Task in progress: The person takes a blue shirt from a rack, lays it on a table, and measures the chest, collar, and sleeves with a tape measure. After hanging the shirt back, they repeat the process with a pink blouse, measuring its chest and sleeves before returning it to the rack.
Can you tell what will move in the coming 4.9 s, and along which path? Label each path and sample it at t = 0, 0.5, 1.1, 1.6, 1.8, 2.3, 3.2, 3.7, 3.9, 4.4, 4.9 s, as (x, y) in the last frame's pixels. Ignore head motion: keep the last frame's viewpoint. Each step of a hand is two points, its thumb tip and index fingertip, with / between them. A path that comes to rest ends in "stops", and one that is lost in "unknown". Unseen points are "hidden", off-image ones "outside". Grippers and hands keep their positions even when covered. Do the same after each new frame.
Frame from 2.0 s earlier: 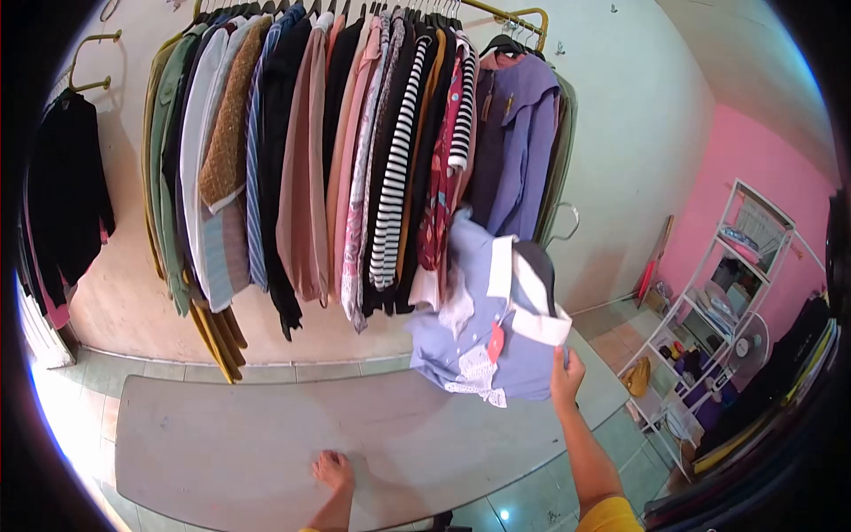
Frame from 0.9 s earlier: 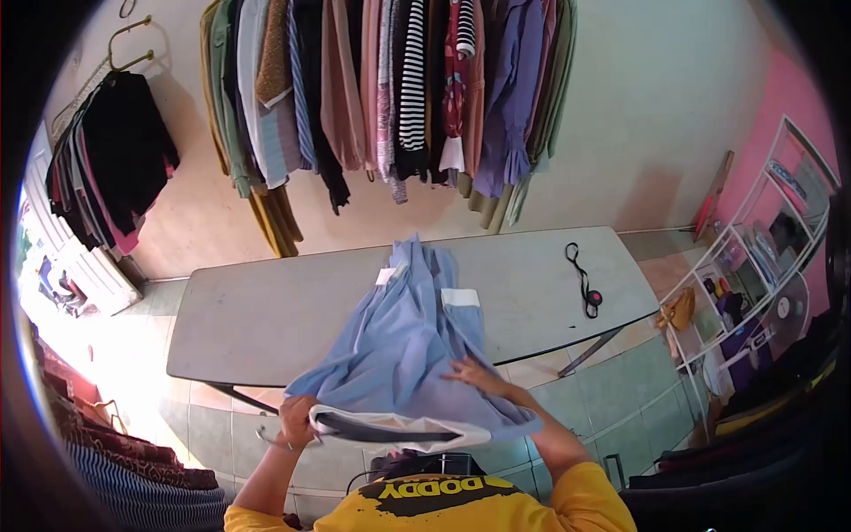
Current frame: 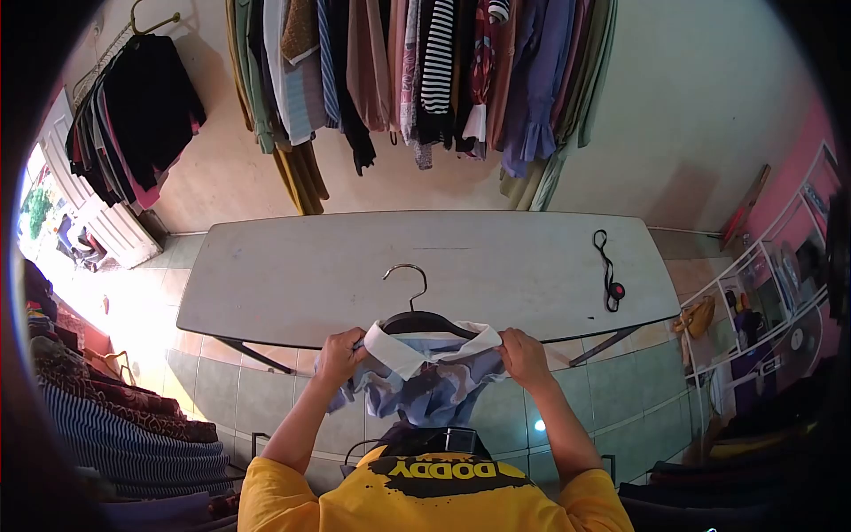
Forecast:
blue shirt with white collar on a hanger: (425, 376) (422, 345) (428, 320) (406, 297) (401, 307) (409, 305) (414, 287) (408, 286) (408, 286) (404, 274) (379, 267)
black and red tape measure with lanyard: (616, 290) (616, 290) (616, 290) (616, 290) (616, 290) (616, 290) (616, 290) (614, 301) (646, 300) (456, 266) (443, 296)
left hand: (375, 345)/(366, 337) (354, 306)/(343, 299) (318, 287)/(310, 286) (314, 229)/(308, 228) (353, 265)/(342, 241) (368, 284)/(355, 259) unknown
right hand: (496, 347)/(502, 336) (486, 300)/(492, 293) (482, 238)/(487, 233) (443, 204)/(449, 204) (440, 218)/(447, 215) (511, 313)/(522, 310) (586, 287)/(582, 263) (608, 302)/(618, 293) (651, 291)/(657, 291) (455, 277)/(450, 262) (438, 306)/(434, 288)

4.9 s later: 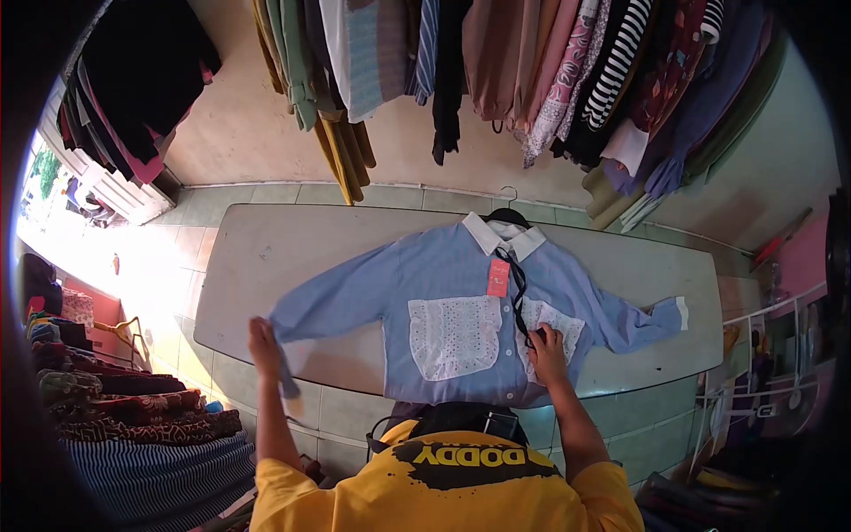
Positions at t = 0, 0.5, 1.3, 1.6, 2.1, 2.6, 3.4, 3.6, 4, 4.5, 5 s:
blue shirt with white collar on a hanger: (479, 313) (488, 316) (500, 310) (502, 312) (505, 312) (500, 317) (496, 316) (498, 314) stops
black and red tape measure with lanyard: (537, 339) (513, 332) (504, 347) stops
left hand: (267, 323)/(265, 324) (402, 336)/(390, 307) (426, 340)/(413, 309) (429, 342)/(413, 306) (411, 325)/(396, 306) (370, 364)/(369, 367) (378, 385)/(375, 384) (370, 376)/(368, 375) (400, 308)/(388, 290) (384, 252)/(382, 243) (387, 250)/(381, 251)
right hand: (532, 353)/(532, 334) (506, 351)/(506, 334) (672, 303)/(675, 300) (659, 310)/(674, 304) (598, 350)/(619, 343) (603, 392)/(604, 392) (592, 397)/(594, 397) (608, 390)/(609, 389) (616, 330)/(632, 316) (599, 268)/(602, 262) (597, 260)/(600, 260)

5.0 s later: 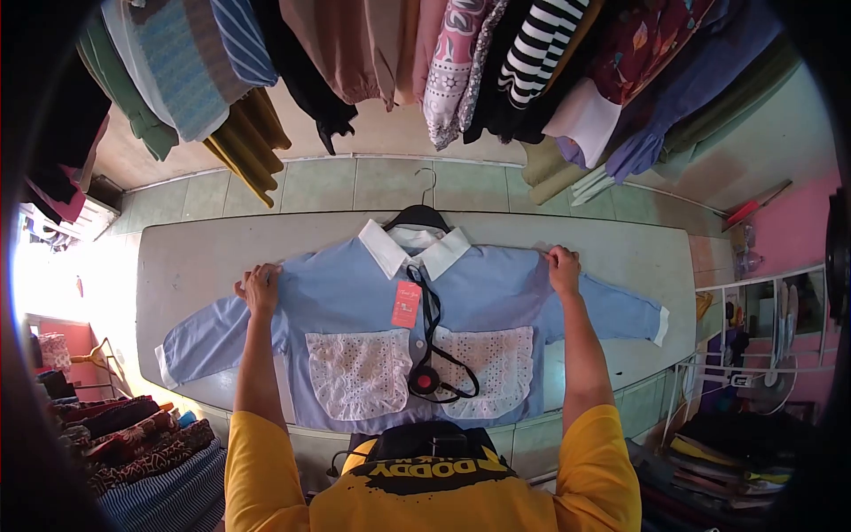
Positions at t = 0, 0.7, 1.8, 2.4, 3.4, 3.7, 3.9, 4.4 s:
black and red tape measure with lanyard: (424, 380) (424, 380) (422, 384) (427, 378) (554, 387) (417, 381) (406, 384) (494, 374)
left hand: (281, 272)/(277, 273) (312, 326)/(299, 299) unknown
right hand: (546, 256)/(550, 256) (548, 317)/(566, 296) (425, 391)/(419, 380) (426, 392)/(435, 371) (580, 388)/(555, 375) (406, 402)/(409, 388) (397, 405)/(399, 392) (482, 383)/(485, 378)

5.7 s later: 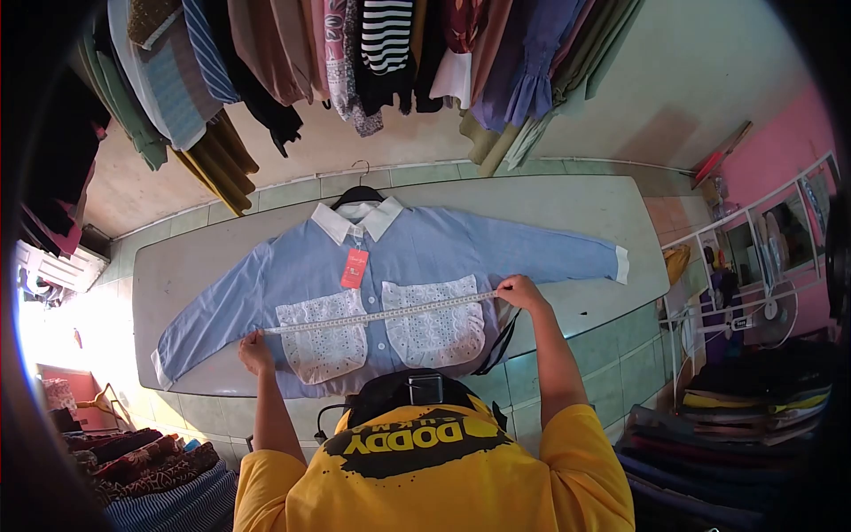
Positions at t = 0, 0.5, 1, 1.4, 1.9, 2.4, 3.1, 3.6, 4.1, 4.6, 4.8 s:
black and red tape measure with lanyard: (505, 293) (505, 291) (544, 289) (544, 270) (456, 256) (472, 212) (478, 211) (487, 215) (604, 280) (506, 277) (498, 276)
left hand: (259, 332)/(256, 334) (256, 333)/(257, 336) (296, 347)/(271, 331) (306, 330)/(277, 322) (442, 262)/(445, 265) (377, 207)/(362, 197) (374, 210)/(358, 201) (423, 206)/(413, 194) (467, 231)/(467, 215) (496, 272)/(493, 275) (477, 247)/(474, 245)
right hand: (498, 292)/(498, 291) (491, 300)/(502, 291) (527, 290)/(543, 266) (539, 260)/(536, 260) (442, 256)/(451, 254) (462, 216)/(463, 213) unknown

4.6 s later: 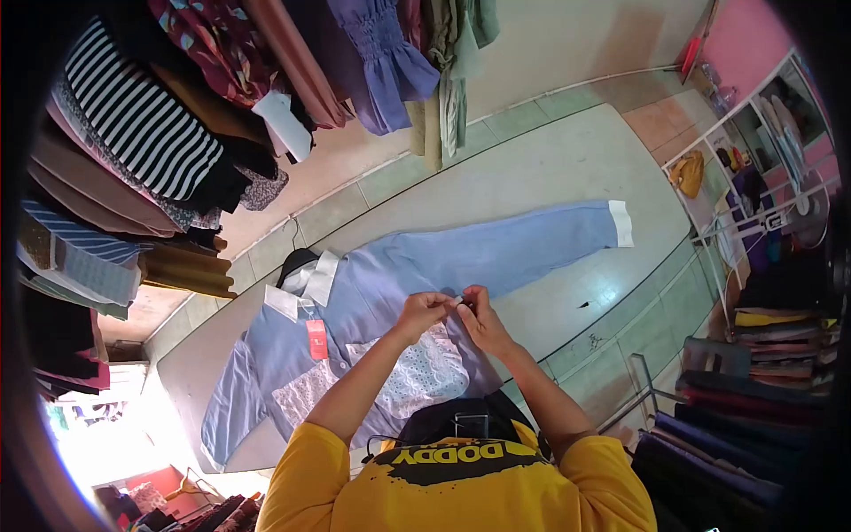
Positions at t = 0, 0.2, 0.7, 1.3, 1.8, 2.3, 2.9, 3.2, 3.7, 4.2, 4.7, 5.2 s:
black and red tape measure with lanyard: (467, 307) (459, 307) (479, 331) (479, 340) (480, 338) (450, 375) (552, 301) (626, 232) (624, 210) (639, 196) stops
left hand: (453, 304)/(454, 306) (427, 278)/(425, 275) (397, 236)/(390, 235) (396, 236)/(390, 235) (386, 274)/(372, 262) (426, 372)/(427, 364) (418, 313)/(417, 313) (403, 264)/(396, 262) (396, 244)/(387, 243) stops
right hand: (461, 305)/(468, 291) (451, 308)/(457, 291) (468, 329)/(471, 315) (468, 339)/(471, 324) (467, 338)/(479, 312) (438, 391)/(440, 365) (539, 307)/(540, 301) (610, 237)/(612, 231) (611, 216)/(614, 212) (629, 200)/(631, 199) stops

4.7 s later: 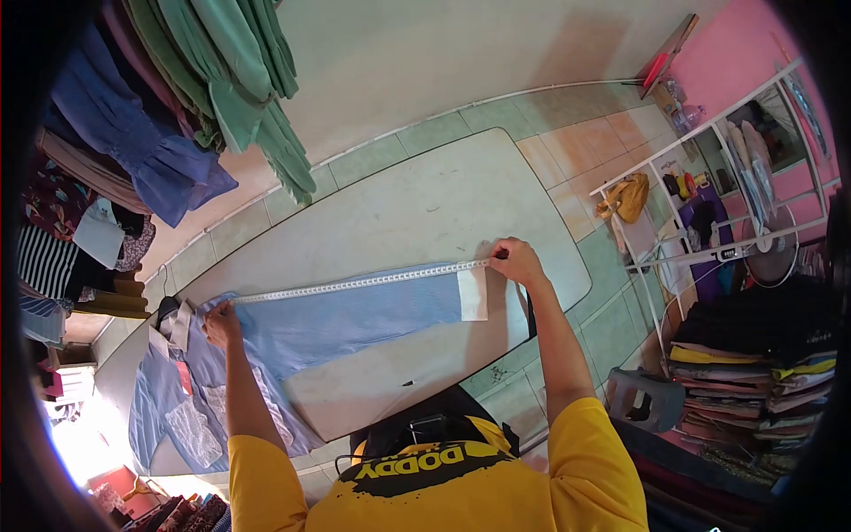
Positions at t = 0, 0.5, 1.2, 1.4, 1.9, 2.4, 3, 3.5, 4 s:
black and red tape measure with lanyard: (501, 254) (499, 255) (430, 319) (445, 343) (377, 378) (399, 360) (405, 377) (410, 387) (407, 387)
left hand: (230, 305)/(225, 304) (230, 305)/(224, 303) (396, 299)/(389, 291) (347, 298)/(329, 290) (285, 349)/(287, 333) (384, 361)/(384, 358) (381, 303)/(377, 300) stops
right hand: (492, 261)/(494, 256) (490, 262)/(494, 257) (413, 325)/(425, 287) (427, 344)/(442, 307) (367, 387)/(366, 358) (390, 362)/(392, 347) (392, 380)/(400, 357) (397, 391)/(405, 363) (396, 390)/(403, 363)

